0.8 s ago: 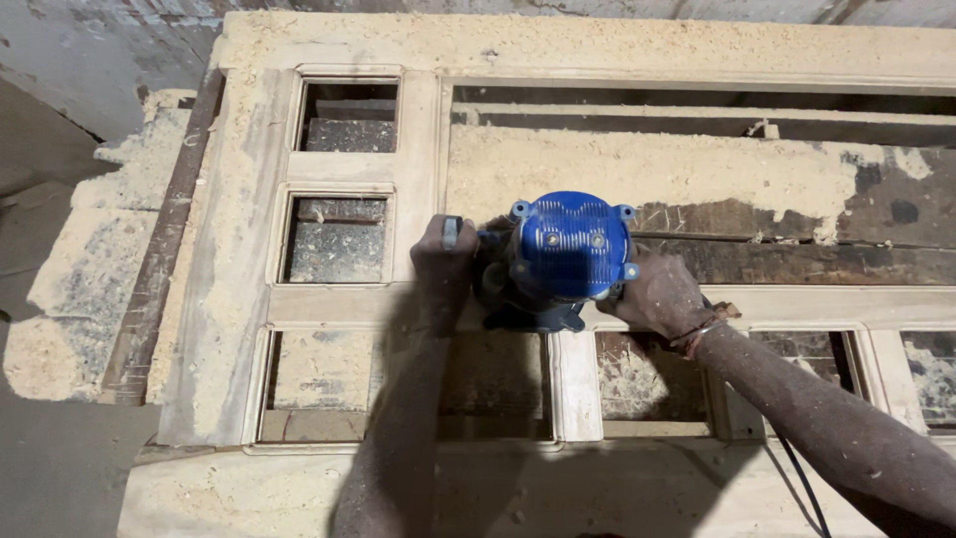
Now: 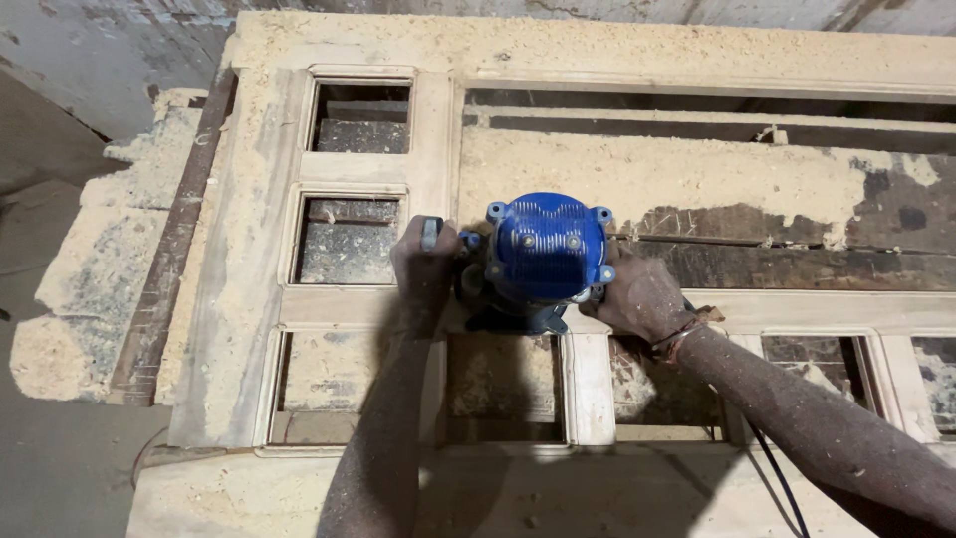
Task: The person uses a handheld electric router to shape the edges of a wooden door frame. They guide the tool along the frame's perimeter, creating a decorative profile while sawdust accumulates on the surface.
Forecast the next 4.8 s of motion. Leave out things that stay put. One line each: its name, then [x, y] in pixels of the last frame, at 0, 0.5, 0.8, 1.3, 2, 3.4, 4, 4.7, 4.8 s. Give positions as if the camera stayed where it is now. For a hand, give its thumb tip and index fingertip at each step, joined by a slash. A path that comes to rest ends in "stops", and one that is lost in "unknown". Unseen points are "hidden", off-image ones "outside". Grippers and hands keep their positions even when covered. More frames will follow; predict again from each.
blue electric router: [538, 259] [515, 260] [497, 261] [476, 266] [454, 266] [605, 263] [452, 266] [456, 267] [463, 267]
left hand: [451, 238]/[450, 232] [425, 224]/[419, 242] [410, 226]/[407, 241] [390, 235]/[390, 239] [373, 231]/[369, 234] [510, 228]/[503, 238] [367, 233]/[372, 245] [366, 231]/[362, 241] [369, 229]/[360, 251]
right hand: [585, 294]/[605, 276] [560, 302]/[592, 269] [546, 297]/[579, 261] [538, 298]/[565, 263] [518, 300]/[550, 262] [616, 299]/[646, 287] [533, 283]/[540, 246] [521, 296]/[543, 248] [515, 298]/[543, 252]

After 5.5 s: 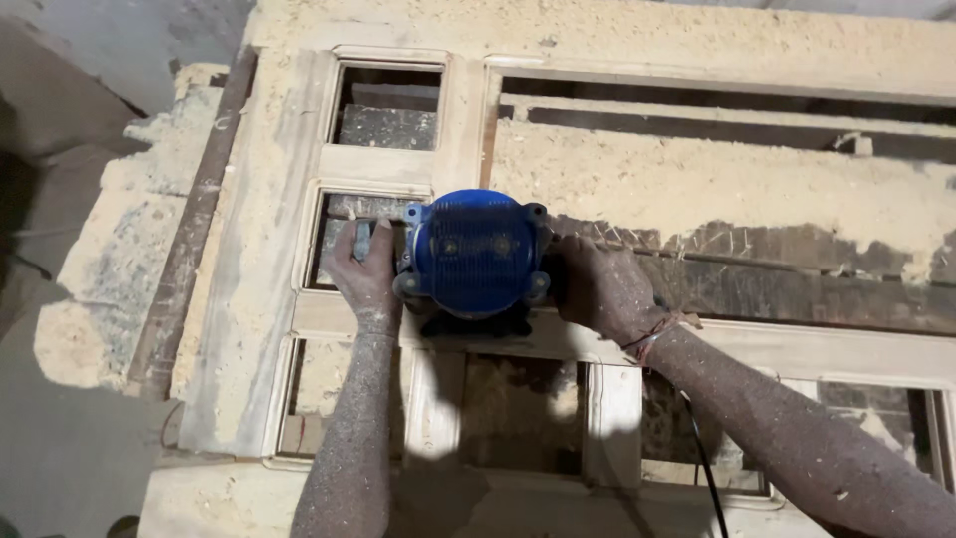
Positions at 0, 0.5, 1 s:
blue electric router: [475, 260] [482, 248] [481, 223]
left hand: [385, 227]/[355, 227] [392, 223]/[387, 209] [388, 184]/[380, 195]
right hand: [553, 277]/[548, 261] [554, 274]/[577, 238] [562, 245]/[567, 221]

